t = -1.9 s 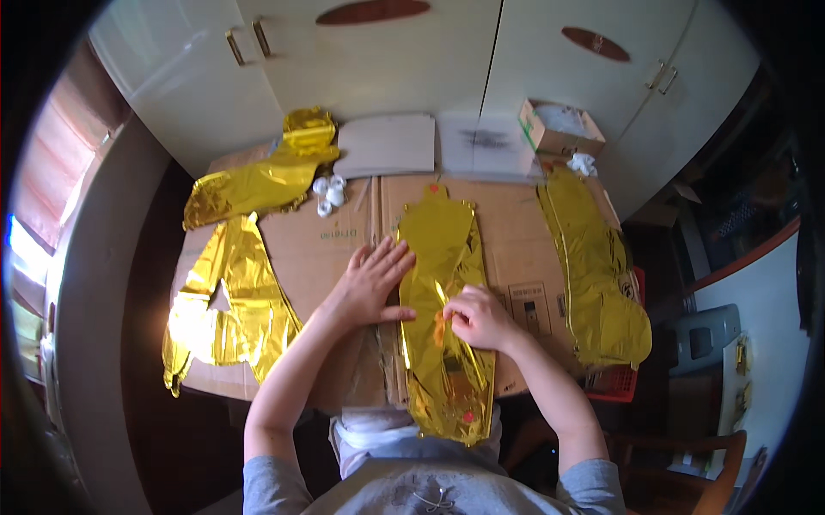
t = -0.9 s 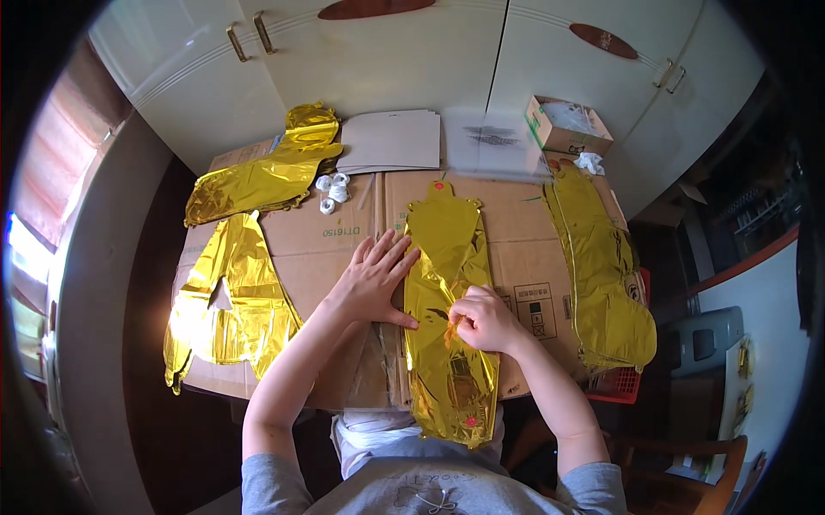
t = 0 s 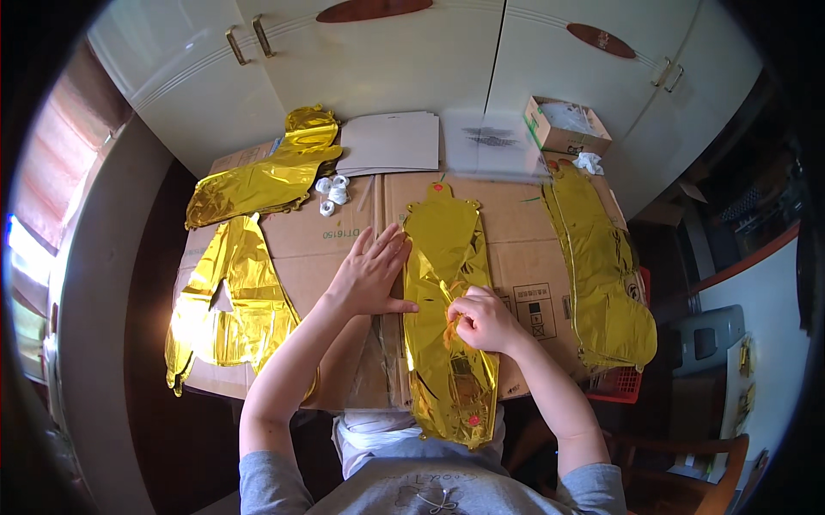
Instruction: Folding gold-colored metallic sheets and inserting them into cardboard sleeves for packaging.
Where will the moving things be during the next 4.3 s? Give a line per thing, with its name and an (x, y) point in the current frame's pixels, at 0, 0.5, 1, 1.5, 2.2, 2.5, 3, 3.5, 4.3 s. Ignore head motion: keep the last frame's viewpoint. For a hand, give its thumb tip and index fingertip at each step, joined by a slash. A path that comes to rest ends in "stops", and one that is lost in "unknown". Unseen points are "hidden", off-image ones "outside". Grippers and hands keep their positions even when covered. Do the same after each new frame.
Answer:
left hand: (419, 312)/(410, 240) (417, 318)/(417, 242) (415, 316)/(406, 236) (415, 317)/(409, 236) (415, 316)/(414, 235) (415, 311)/(411, 231) (412, 243)/(398, 201) (424, 299)/(410, 234) (427, 295)/(407, 229)
right hand: (463, 318)/(457, 319) (463, 319)/(457, 319) (463, 320)/(458, 320) (463, 321)/(457, 320) (425, 375)/(404, 356) (426, 385)/(404, 375) (426, 385)/(403, 378) (422, 382)/(398, 373) (476, 333)/(469, 296)

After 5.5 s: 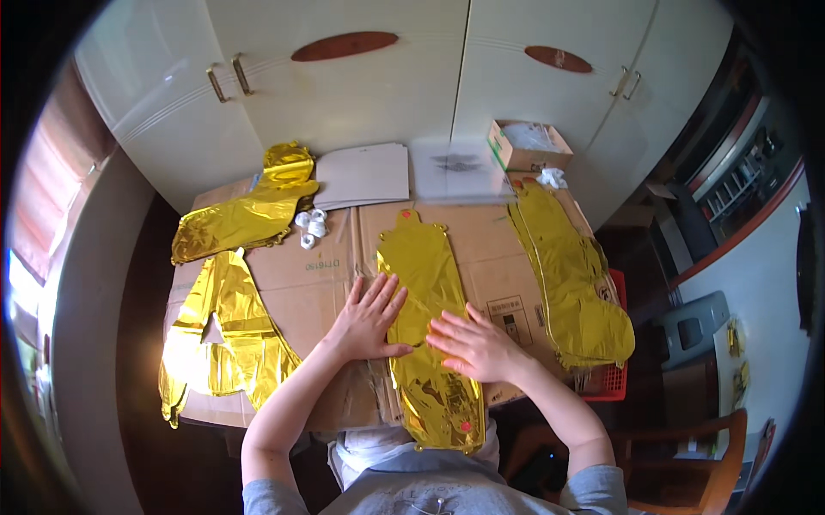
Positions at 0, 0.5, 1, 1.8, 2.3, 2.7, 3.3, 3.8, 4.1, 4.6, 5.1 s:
long folded gold foil balloon: (429, 327) (427, 324) (426, 317) (427, 315) (433, 358) stops
grey cardboard card with hang slot: (361, 174) (361, 174) (362, 168) (363, 169) (407, 248) (416, 303) (417, 301) stops
left hand: (409, 349)/(400, 286) (365, 265)/(356, 237) (375, 205)/(377, 187) (371, 199)/(377, 191) (413, 275)/(413, 270) (420, 331)/(428, 301) (412, 329)/(421, 295) (414, 329)/(429, 306) (415, 339)/(431, 308) (414, 342)/(432, 314) unknown
right hand: (445, 363)/(431, 335) (448, 324)/(438, 305) (457, 294)/(452, 283) (456, 295)/(452, 286) (486, 264)/(477, 250) (466, 305)/(474, 270) (469, 306)/(467, 290) (453, 324)/(445, 307) (455, 327)/(448, 305) (458, 285)/(452, 269) (441, 259)/(433, 246)

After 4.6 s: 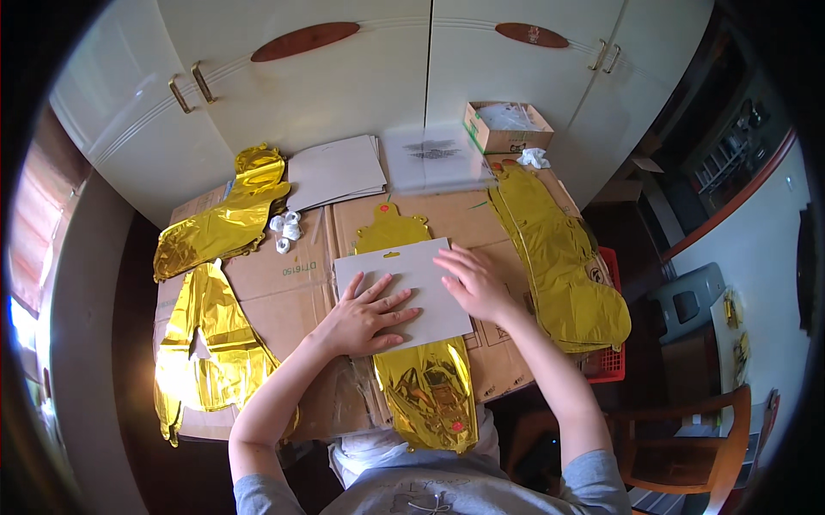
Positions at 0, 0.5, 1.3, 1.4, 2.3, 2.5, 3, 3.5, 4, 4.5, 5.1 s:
long folded gold foil balloon: (420, 357) (420, 357) (420, 357) (420, 357) (420, 357) (420, 357) (420, 357) (420, 357) (420, 357) (421, 362) (408, 293)
right hand: (442, 278)/(435, 261) (424, 252)/(415, 239) (431, 332)/(418, 293) (431, 334)/(419, 293) (432, 322)/(419, 290) (432, 322)/(420, 290) unknown

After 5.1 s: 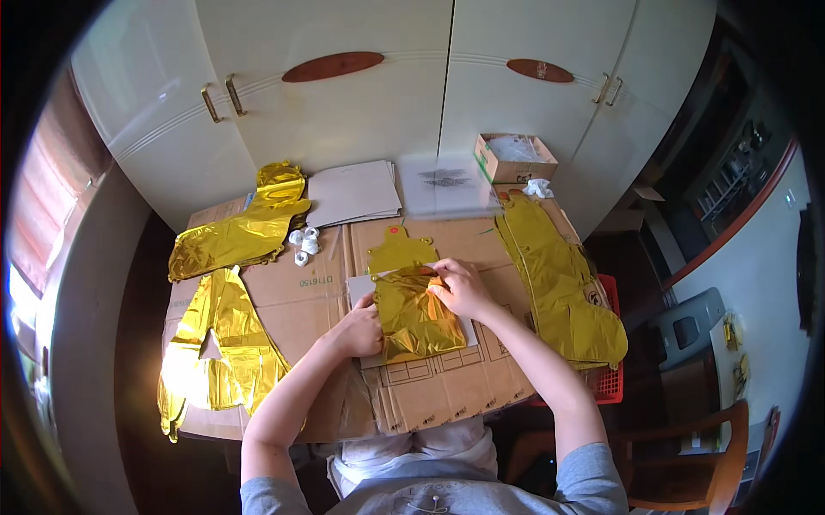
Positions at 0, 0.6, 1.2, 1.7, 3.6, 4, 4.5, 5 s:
long folded gold foil balloon: (416, 309) (412, 304) (412, 305) (417, 334) (420, 337) (420, 331) stops
grey cardboard card with hang slot: (410, 314) (408, 312) (408, 312) (408, 312) (419, 342) (520, 276) (514, 280) (514, 280)
left hand: (382, 338)/(402, 321) (406, 383)/(407, 351) (458, 403)/(449, 349) (465, 432)/(464, 383) (457, 431)/(472, 387) stops
right hand: (429, 288)/(433, 278) (431, 287)/(433, 269) (428, 283)/(431, 260) (424, 306)/(427, 286) (460, 291)/(460, 290) (564, 248)/(561, 248) (437, 359)/(427, 328) unknown

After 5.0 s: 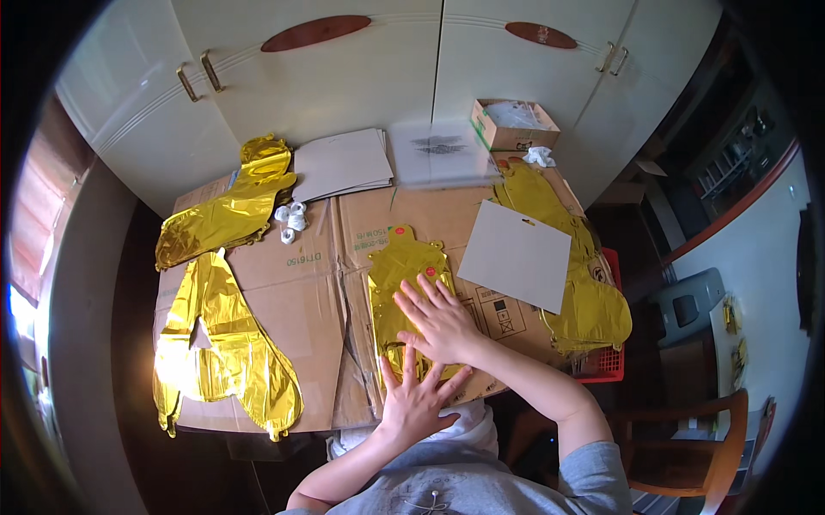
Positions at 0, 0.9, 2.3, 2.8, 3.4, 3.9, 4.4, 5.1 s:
left hand: (456, 417)/(469, 371) (457, 418)/(473, 367) (365, 382)/(374, 357) (378, 387)/(377, 358) (383, 388)/(378, 326) (384, 387)/(374, 323) (376, 329)/(377, 286) (399, 411)/(397, 390)

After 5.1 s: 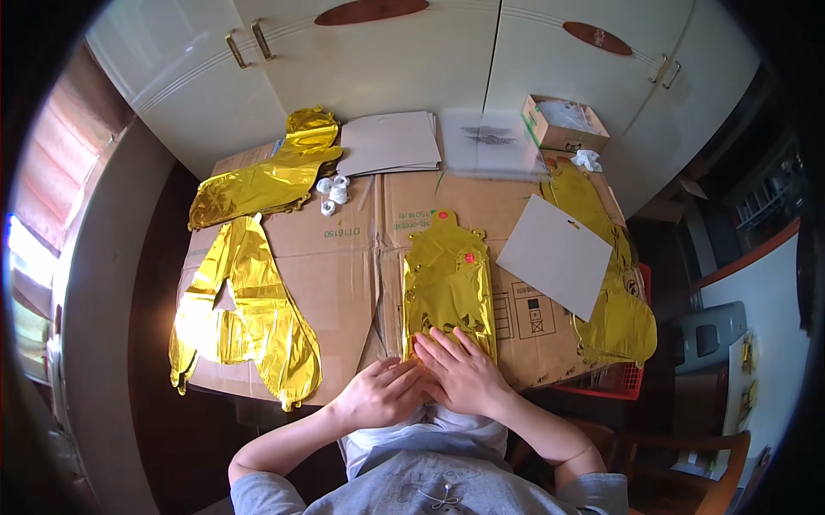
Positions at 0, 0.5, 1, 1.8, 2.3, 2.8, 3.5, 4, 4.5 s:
left hand: (417, 396)/(419, 375) (416, 393)/(417, 351) (417, 394)/(414, 353) (419, 398)/(415, 352) (419, 397)/(415, 351) (423, 398)/(417, 351) (417, 346)/(402, 289) (412, 305)/(395, 257) (460, 417)/(458, 374)
right hand: (423, 387)/(419, 343) (425, 386)/(423, 340) (449, 393)/(459, 346) (458, 338)/(473, 286) (463, 346)/(470, 262) (429, 363)/(418, 328) (427, 363)/(419, 327) (426, 361)/(419, 323) (539, 288)/(550, 249)

